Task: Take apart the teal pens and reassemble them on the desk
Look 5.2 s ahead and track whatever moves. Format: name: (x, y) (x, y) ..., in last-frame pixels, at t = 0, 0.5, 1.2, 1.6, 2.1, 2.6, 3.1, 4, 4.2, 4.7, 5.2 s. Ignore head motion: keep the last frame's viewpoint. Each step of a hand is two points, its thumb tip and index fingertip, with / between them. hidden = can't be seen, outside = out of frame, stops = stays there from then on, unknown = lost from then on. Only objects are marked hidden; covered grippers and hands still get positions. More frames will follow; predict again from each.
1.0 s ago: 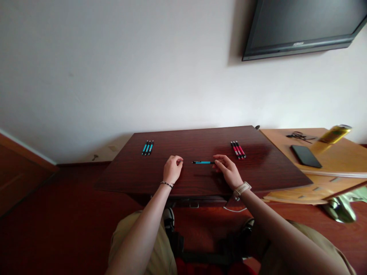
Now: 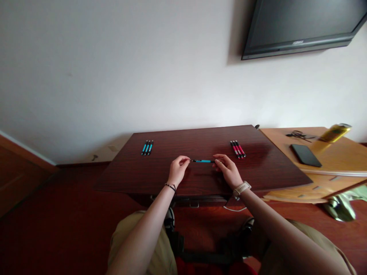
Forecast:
right hand: (216, 160)/(214, 157) (216, 160)/(214, 157) (216, 160)/(214, 157) (214, 161)/(215, 159) (214, 162)/(214, 161) (214, 162)/(214, 161) (214, 162)/(214, 161) (215, 160)/(214, 164) (216, 159)/(215, 167) (213, 162)/(213, 160) (213, 161)/(213, 161)

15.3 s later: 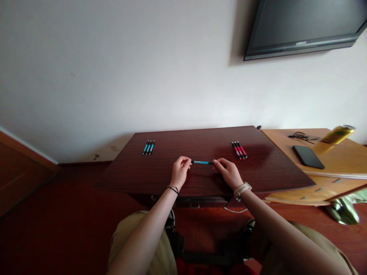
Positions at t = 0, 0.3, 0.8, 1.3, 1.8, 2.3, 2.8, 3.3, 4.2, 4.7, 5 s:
left hand: (191, 160)/(190, 162) (190, 160)/(190, 161) (190, 160)/(190, 161) (190, 160)/(189, 161) (189, 159)/(189, 161) (190, 160)/(189, 162) (190, 160)/(189, 162) (191, 159)/(192, 161) (200, 160)/(196, 161) stops
right hand: (214, 162)/(214, 167) (213, 164)/(213, 162) (213, 162)/(213, 164) (213, 162)/(213, 167) (213, 163)/(213, 167) (212, 164)/(212, 163) (214, 161)/(214, 172) (214, 162)/(213, 162) (208, 158)/(207, 158) (212, 159)/(210, 158) (213, 160)/(212, 158)

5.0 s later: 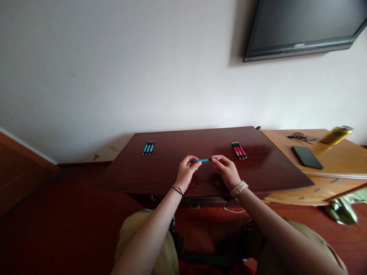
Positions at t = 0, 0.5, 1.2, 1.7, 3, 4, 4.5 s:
teal pen with black ends: (204, 160) (204, 161) (207, 161) (214, 163) (225, 151) (233, 150) (233, 150)
left hand: (202, 162)/(198, 161) (204, 161)/(198, 162) (205, 164)/(202, 164) (212, 169)/(211, 170) (225, 147)/(223, 139) (231, 144)/(229, 142) (231, 142)/(230, 141)
right hand: (213, 160)/(212, 159) (211, 160)/(209, 159) (217, 159)/(215, 158) (221, 157)/(217, 156) (227, 159)/(229, 156) (238, 158)/(238, 159) (238, 158)/(239, 159)

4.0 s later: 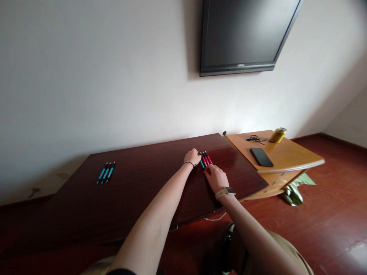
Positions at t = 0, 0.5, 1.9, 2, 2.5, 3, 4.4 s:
teal pen with black ends: (110, 173) (110, 173) (110, 173) (110, 173) (110, 173) (110, 173) (172, 177)
left hand: (200, 156)/(199, 154) (200, 154)/(199, 153) (195, 158)/(198, 155) (193, 161)/(195, 158) (150, 183)/(151, 180) (109, 186)/(104, 187) (156, 191)/(157, 191)
right hand: (206, 172)/(206, 173) (206, 171)/(207, 172) (201, 175)/(201, 176) (198, 178)/(197, 179) (187, 186)/(187, 187) (185, 184)/(187, 184) (182, 178)/(182, 174)

